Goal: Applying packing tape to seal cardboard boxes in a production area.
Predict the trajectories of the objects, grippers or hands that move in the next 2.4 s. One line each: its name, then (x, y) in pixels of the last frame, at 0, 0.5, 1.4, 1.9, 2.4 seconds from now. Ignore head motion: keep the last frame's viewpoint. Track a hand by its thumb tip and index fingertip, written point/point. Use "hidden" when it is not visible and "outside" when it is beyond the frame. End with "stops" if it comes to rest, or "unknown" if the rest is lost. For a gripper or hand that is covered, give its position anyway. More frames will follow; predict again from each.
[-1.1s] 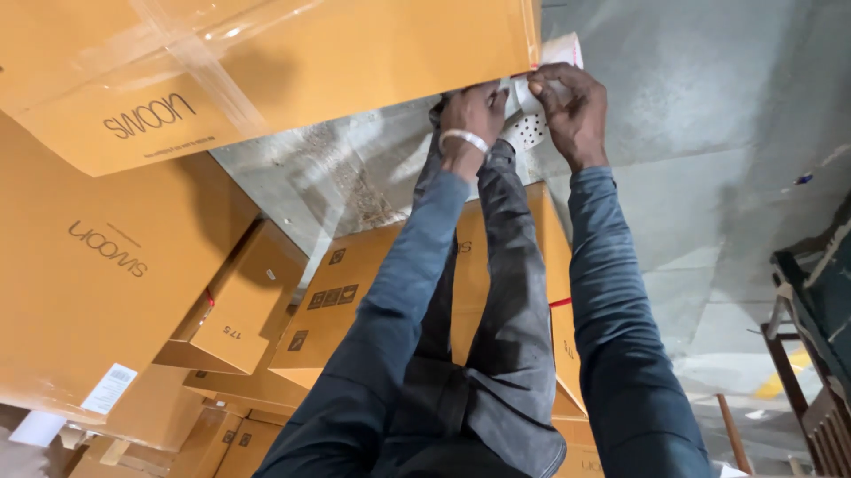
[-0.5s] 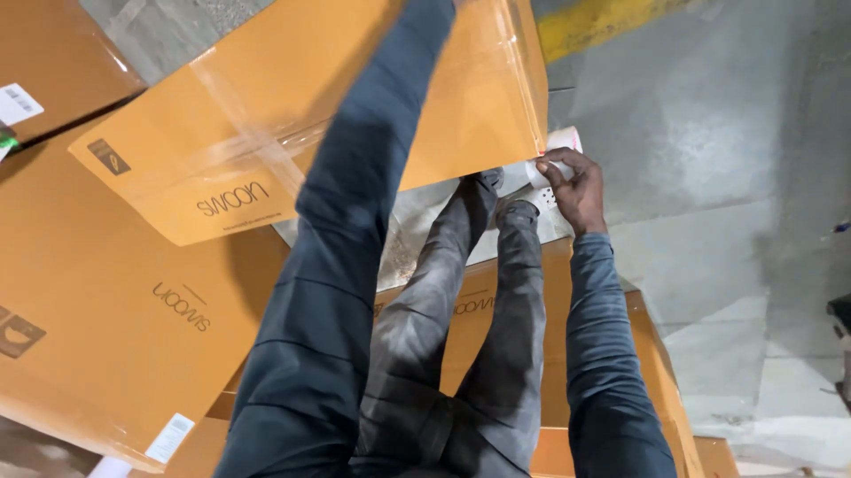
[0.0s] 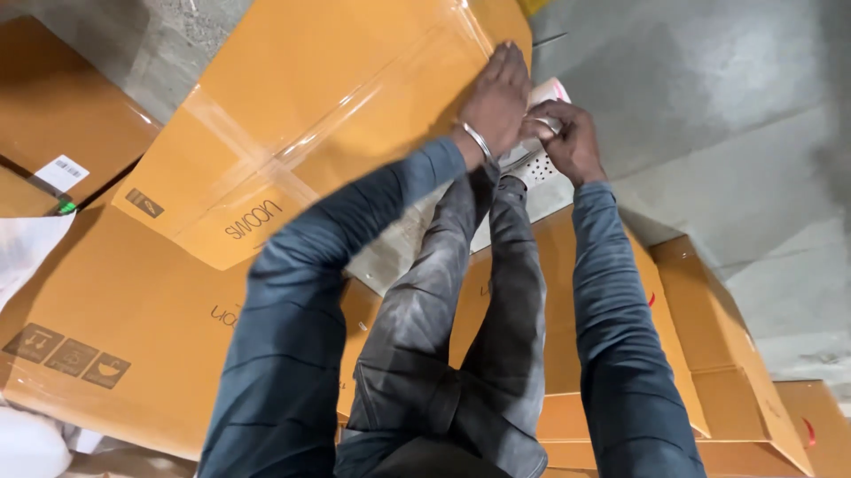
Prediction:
large taped orange cardboard box: (326, 113) (318, 133) (315, 112) (298, 96) (287, 132)
roll of clear packing tape: (545, 106) (527, 105) (569, 108) (588, 231) (534, 215)
left hand: (536, 119)/(518, 60) (506, 149)/(524, 72) (525, 82)/(522, 80) (495, 89)/(507, 66) (426, 207)/(417, 196)
right hand: (529, 127)/(532, 119) (517, 120)/(519, 105) (538, 118)/(536, 112) (588, 229)/(588, 224) (533, 218)/(536, 209)

